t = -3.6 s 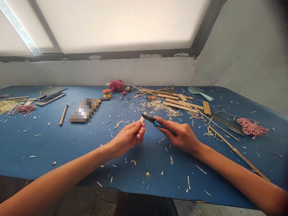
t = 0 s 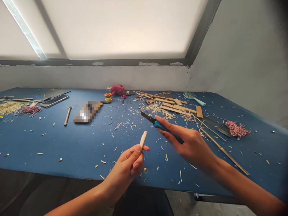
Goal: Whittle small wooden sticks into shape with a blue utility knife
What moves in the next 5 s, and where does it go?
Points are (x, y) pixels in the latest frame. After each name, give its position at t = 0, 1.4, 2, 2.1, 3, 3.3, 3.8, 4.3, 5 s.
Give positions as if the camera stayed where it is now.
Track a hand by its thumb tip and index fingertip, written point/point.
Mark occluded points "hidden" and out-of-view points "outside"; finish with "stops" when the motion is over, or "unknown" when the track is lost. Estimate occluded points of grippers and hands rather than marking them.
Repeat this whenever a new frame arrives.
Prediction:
blue utility knife: (159, 125) (165, 168) (192, 135) (179, 150) (162, 170) (161, 168) (169, 180) (204, 156) (170, 184)
small pale wooden stick: (143, 141) (147, 155) (127, 161) (136, 160) (145, 165) (137, 171) (132, 175) (127, 179) (155, 192)
left hand: (139, 146)/(149, 150) (147, 162)/(147, 174) (124, 164)/(123, 183) (135, 161)/(136, 180) (140, 175)/(141, 186) (133, 180)/(132, 191) unknown
right hand: (166, 135)/(159, 117) (174, 175)/(163, 155) (203, 146)/(195, 127) (191, 164)/(180, 140) (167, 184)/(175, 173) (165, 180)/(174, 168) (178, 186)/(178, 164) (212, 169)/(218, 164) (176, 201)/(187, 195)

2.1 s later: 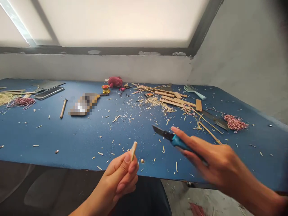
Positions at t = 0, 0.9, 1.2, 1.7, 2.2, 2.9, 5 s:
blue utility knife: (178, 142) (159, 161) (159, 159) (166, 170) (202, 148) (166, 174) (217, 128)
small pale wooden stick: (133, 151) (142, 156) (135, 162) (129, 166) (125, 169) (152, 181) (123, 157)
left hand: (132, 152)/(133, 171) (137, 166)/(137, 176) (130, 170)/(128, 180) unknown
right hand: (189, 155)/(180, 132) (164, 174)/(172, 164) (162, 171)/(171, 159) (175, 176)/(176, 156) (210, 160)/(216, 156) (172, 190)/(183, 184) (213, 143)/(221, 139)

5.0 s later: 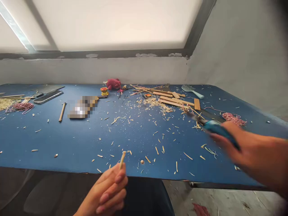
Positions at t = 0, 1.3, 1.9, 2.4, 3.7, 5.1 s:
blue utility knife: (212, 127) (203, 103) (164, 166) (157, 152) (158, 116) (155, 112)
small pale wooden stick: (122, 160) (129, 170) (147, 155) (141, 153) (140, 116) (143, 116)
left hand: (117, 166)/(117, 183) (134, 182)/(129, 192) (147, 175)/(142, 179) (142, 171)/(136, 177) (145, 118)/(151, 120) (142, 123)/(142, 129)
right hand: (209, 142)/(217, 138) (194, 111)/(199, 113) (167, 177)/(170, 168) (163, 148)/(169, 144) (157, 121)/(162, 121) (159, 115)/(166, 116)

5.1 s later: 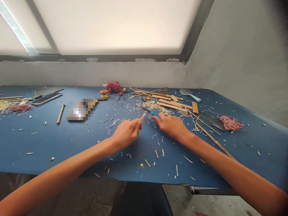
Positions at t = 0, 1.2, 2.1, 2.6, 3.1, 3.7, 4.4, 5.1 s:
blue utility knife: (154, 114) (156, 110) (149, 118) (148, 121) (148, 116) (151, 115) (154, 121) (175, 101)
small pale wooden stick: (142, 118) (136, 113) (138, 111) (138, 113) (138, 110) (141, 109) (134, 116) (144, 126)
left hand: (142, 125)/(142, 131) (135, 112)/(140, 120) (138, 116)/(137, 119) (139, 120)/(137, 124) (139, 119)/(135, 121) (136, 116)/(131, 120) (133, 119)/(132, 129) (144, 137)/(138, 144)
right hand: (159, 117)/(165, 119) (154, 115)/(158, 116) (150, 122)/(155, 122) (149, 125)/(154, 123) (149, 121)/(156, 117) (157, 114)/(161, 113) (155, 124)/(159, 124) (175, 104)/(175, 107)

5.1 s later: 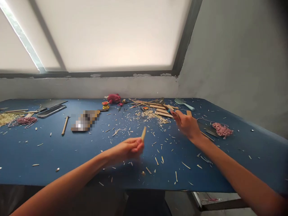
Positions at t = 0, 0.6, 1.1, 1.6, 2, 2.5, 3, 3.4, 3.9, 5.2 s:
blue utility knife: (170, 112) (156, 115) (156, 120) (149, 128) (149, 129) (149, 127) (149, 128) (149, 128) (150, 129) (153, 121)
small pale wooden stick: (143, 134) (148, 133) (142, 128) (137, 126) (139, 127) (138, 123) (139, 123) (138, 123) (140, 124) (142, 120)
left hand: (143, 144)/(138, 151) (147, 134)/(150, 141) (142, 126)/(145, 133) (138, 126)/(137, 131) (140, 128)/(141, 133) (138, 126)/(138, 130) (138, 126)/(140, 131) (138, 127)/(137, 131) (139, 129)/(138, 132) (142, 118)/(144, 125)
right hand: (170, 114)/(170, 117) (149, 125)/(154, 128) (152, 124)/(155, 125) (149, 131)/(155, 131) (148, 132)/(155, 131) (150, 131)/(156, 130) (150, 132)/(156, 130) (149, 132)/(155, 131) (150, 132)/(155, 131) (154, 123)/(158, 124)

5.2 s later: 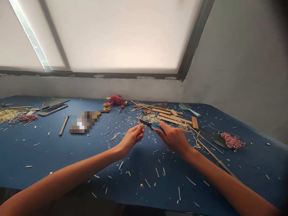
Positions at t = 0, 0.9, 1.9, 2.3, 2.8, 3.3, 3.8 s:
blue utility knife: (155, 127) (156, 120) (151, 128) (171, 110) (146, 127) (140, 115) (161, 105)
small pale wooden stick: (143, 125) (142, 124) (139, 128) (133, 125) (136, 126) (130, 118) (143, 131)
left hand: (143, 123)/(145, 132) (145, 129)/(144, 137) (142, 130)/(144, 137) (137, 128)/(140, 133) (136, 129)/(140, 135) (130, 118)/(134, 124) (140, 132)/(143, 139)
right hand: (156, 130)/(160, 130) (160, 121)/(168, 123) (152, 128)/(159, 127) (172, 112)/(177, 114) (147, 131)/(154, 130) (140, 118)/(147, 116) (155, 103)/(164, 108)

